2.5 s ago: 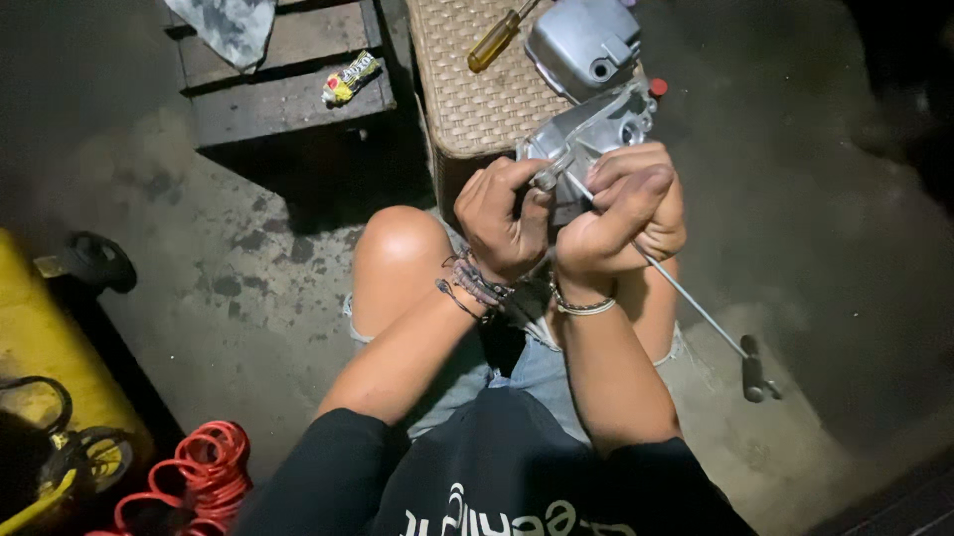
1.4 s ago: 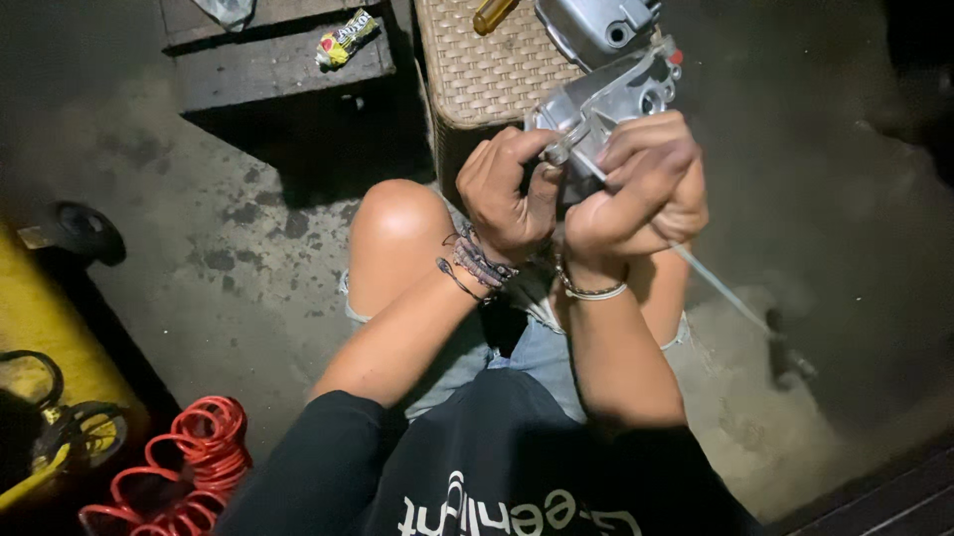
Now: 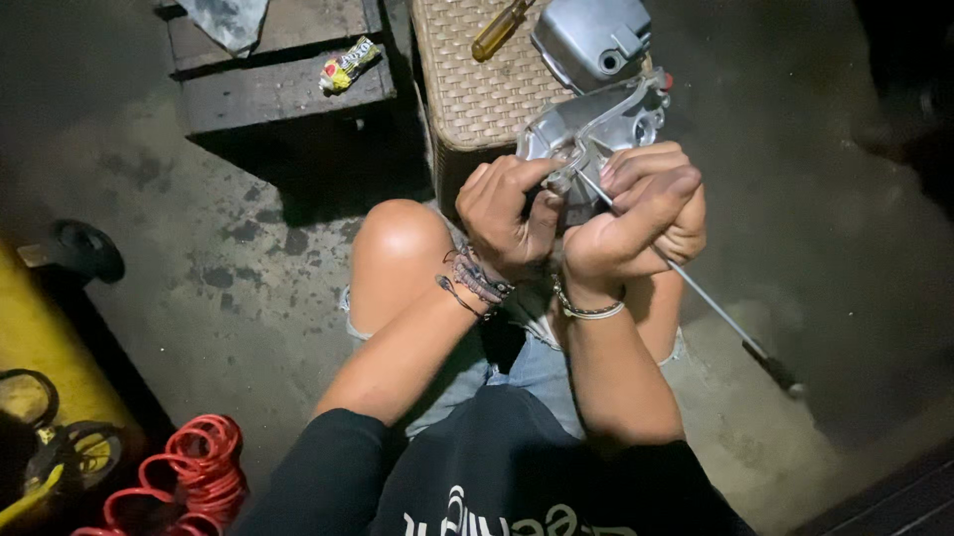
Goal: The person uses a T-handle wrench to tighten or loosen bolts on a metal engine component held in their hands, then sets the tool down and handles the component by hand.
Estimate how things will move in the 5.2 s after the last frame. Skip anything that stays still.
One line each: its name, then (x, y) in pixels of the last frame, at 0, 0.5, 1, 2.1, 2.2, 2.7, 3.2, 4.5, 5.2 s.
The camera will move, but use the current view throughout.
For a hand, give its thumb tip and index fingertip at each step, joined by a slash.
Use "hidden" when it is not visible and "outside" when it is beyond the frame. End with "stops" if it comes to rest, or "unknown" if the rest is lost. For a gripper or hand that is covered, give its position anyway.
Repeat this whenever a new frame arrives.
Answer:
silver metal engine cover: (592, 131) (592, 138) (599, 131) (593, 128) (593, 130) (596, 130) (597, 129) (596, 132) (576, 117)
T-handle wrench: (689, 280) (682, 290) (682, 285) (705, 260) (707, 263) (701, 273) (700, 276) (691, 284) (680, 257)
left hand: (555, 200)/(561, 163) (545, 191)/(550, 159) (546, 181)/(550, 157) (545, 171)/(546, 148) (545, 168)/(548, 153) (547, 177)/(551, 153) (554, 179)/(556, 156) (545, 183)/(551, 159) (555, 161)/(550, 139)
right hand: (691, 180)/(616, 209) (705, 199)/(624, 217) (686, 186)/(608, 213) (707, 163)/(622, 203) (702, 164)/(623, 201) (694, 169)/(614, 201) (693, 173)/(613, 190) (678, 179)/(602, 212) (693, 163)/(625, 188)

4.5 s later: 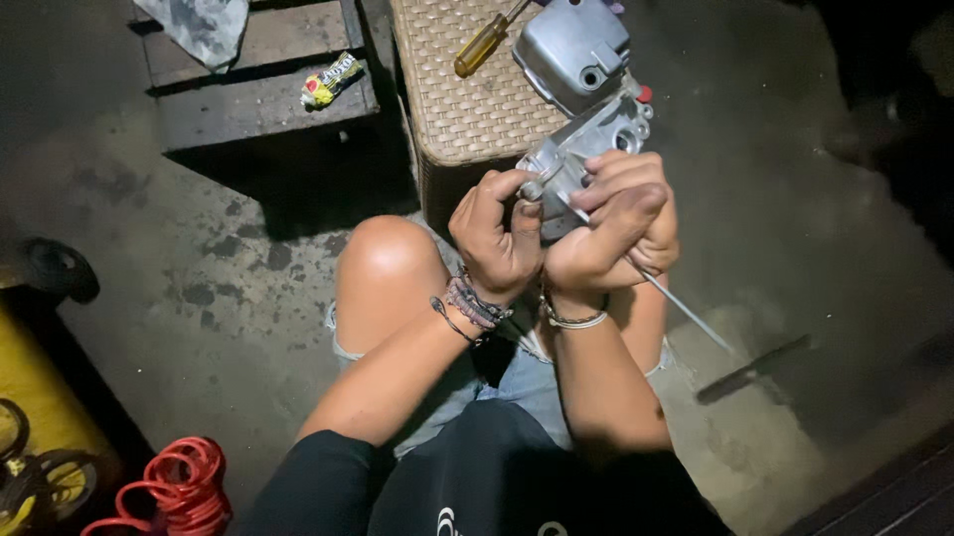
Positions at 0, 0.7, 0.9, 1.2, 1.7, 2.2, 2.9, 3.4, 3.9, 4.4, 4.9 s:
silver metal engine cover: (581, 152) (561, 137) (555, 137) (551, 137) (541, 143) (546, 143) (553, 142) (574, 147) (591, 206) (567, 230) (537, 219)
T-handle wrench: (678, 304) (667, 277) (659, 283) (656, 275) (656, 278) (663, 272) (650, 291) (666, 296) (692, 322) (695, 308) (654, 289)
left hand: (531, 203)/(537, 178) (542, 181)/(535, 158) (538, 183)/(532, 157) (526, 189)/(531, 162) (529, 196)/(536, 163) (540, 200)/(536, 168) (533, 192)/(532, 170) (531, 176)/(527, 161) (554, 190)/(577, 172) (525, 190)/(543, 179) (505, 189)/(527, 188)
right hand: (664, 201)/(589, 231) (678, 186)/(611, 207) (669, 195)/(605, 215) (667, 189)/(606, 194) (662, 180)/(606, 198) (666, 179)/(603, 207) (663, 194)/(589, 217) (665, 189)/(588, 208) (685, 204)/(611, 229) (682, 197)/(633, 217) (633, 193)/(571, 209)

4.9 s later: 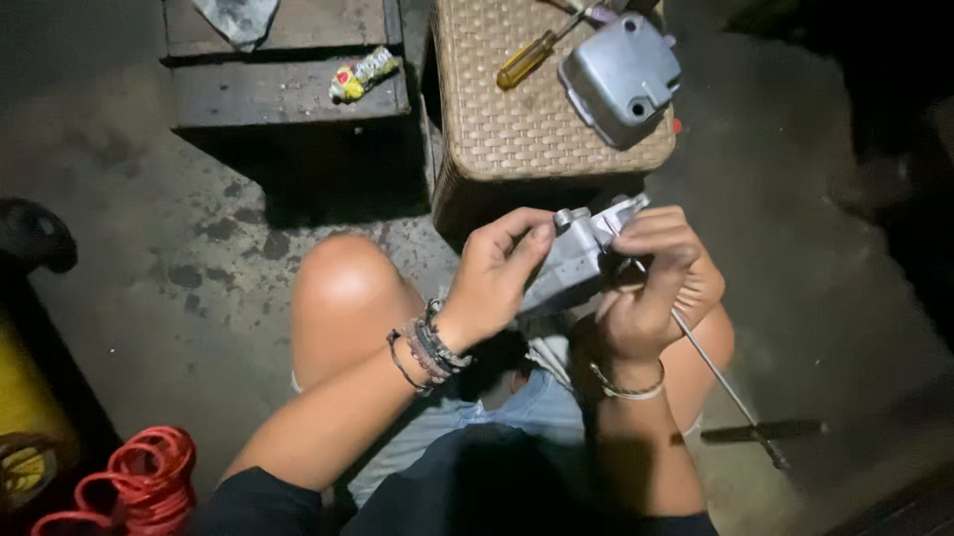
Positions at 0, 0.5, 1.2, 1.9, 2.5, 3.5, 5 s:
silver metal engine cover: (574, 256) (610, 231) (603, 212) (611, 218) (624, 224) stops
T-handle wrench: (701, 351) (683, 371) (703, 377) (714, 376) (728, 386) (722, 389) (725, 394)
left hand: (545, 222)/(565, 222) (574, 252)/(578, 251) (580, 257)/(577, 251) (584, 272)/(586, 262) (589, 272)/(592, 264) stops
right hand: (693, 251)/(615, 253) (710, 291)/(614, 270) (705, 293)/(614, 282) (725, 298)/(630, 297) (734, 296)/(634, 300) (735, 303)/(638, 304) (742, 307)/(643, 306)

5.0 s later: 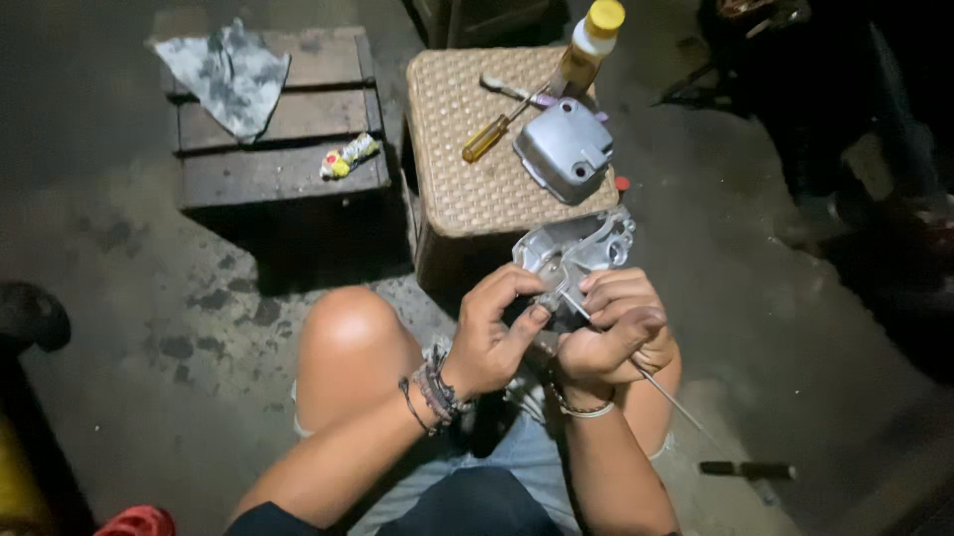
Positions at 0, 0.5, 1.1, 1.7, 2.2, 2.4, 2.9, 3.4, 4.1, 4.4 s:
T-handle wrench: (668, 398) (662, 392) (677, 391) (684, 376) (678, 391) (678, 384) (692, 376) (681, 387) stops

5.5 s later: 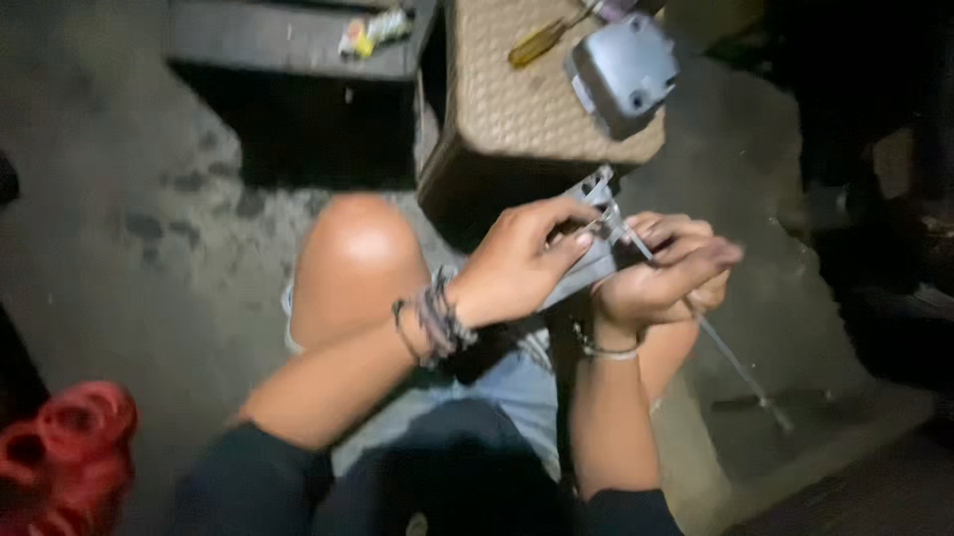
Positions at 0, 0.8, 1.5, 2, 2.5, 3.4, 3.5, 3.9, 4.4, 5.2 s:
silver metal engine cover: (587, 250) (594, 242) (641, 220) (637, 211) (629, 210) (630, 206) (638, 209) (633, 209) (628, 223) (629, 241)
T-handle wrench: (710, 331) (710, 330) (745, 373) (734, 384) (748, 366) (746, 363) (757, 358) (748, 360) (767, 380) (731, 388)
left hand: (586, 235)/(601, 218) (585, 238)/(597, 222) (597, 268)/(614, 256) (608, 269)/(619, 257) (605, 271)/(619, 257) (605, 281)/(619, 267) (604, 277)/(621, 263) (606, 281)/(622, 269) (598, 308)/(617, 289) (570, 302)/(571, 263)
right hand: (732, 253)/(657, 269) (714, 251)/(636, 260) (750, 319)/(656, 319) (747, 324)/(655, 318) (751, 299)/(660, 303) (750, 285)/(662, 293) (755, 294)/(663, 306) (756, 287)/(666, 297) (751, 260)/(660, 292) (693, 272)/(659, 294)

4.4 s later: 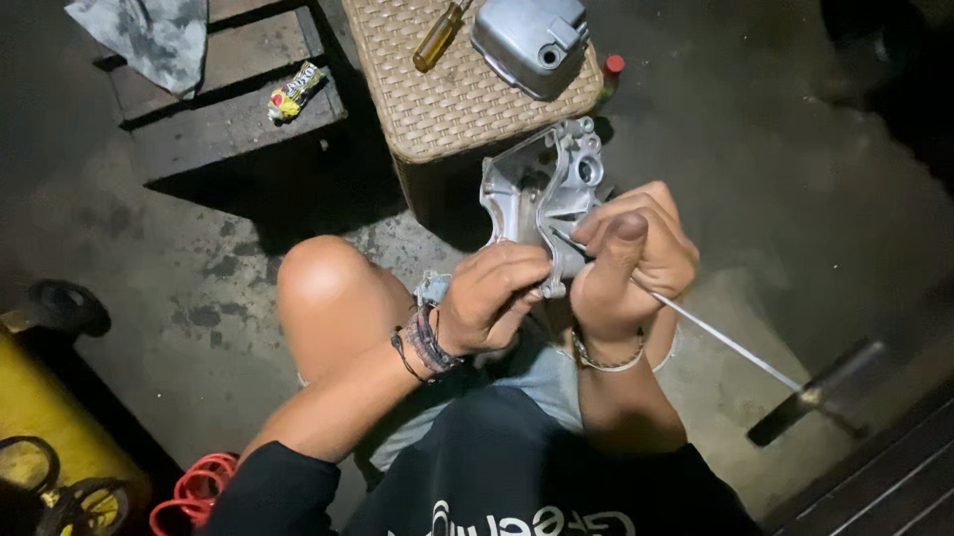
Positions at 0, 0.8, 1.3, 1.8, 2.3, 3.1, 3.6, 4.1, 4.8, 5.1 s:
silver metal engine cover: (543, 201) (551, 217) (529, 219) (538, 224) (534, 229) (527, 221) (521, 213) (523, 205) (514, 202) (515, 201)
T-handle wrench: (701, 323) (670, 340) (687, 334) (707, 307) (694, 316) (715, 314) (705, 309) (678, 335) (703, 318) (695, 327)
left hand: (539, 292)/(555, 268) (508, 296)/(507, 256) (522, 290)/(518, 264) (507, 272)/(515, 256) (512, 297)/(519, 263) (508, 282)/(509, 263) (503, 274)/(504, 250) (510, 267)/(512, 247) stops
right hand: (637, 209)/(586, 261) (591, 237)/(589, 262) (586, 221)/(585, 248) (591, 218)/(585, 239) (589, 234)/(583, 250) (597, 236)/(588, 257) (579, 214)/(589, 253) (574, 222)/(581, 258) (591, 214)/(581, 257) (587, 212)/(582, 248)

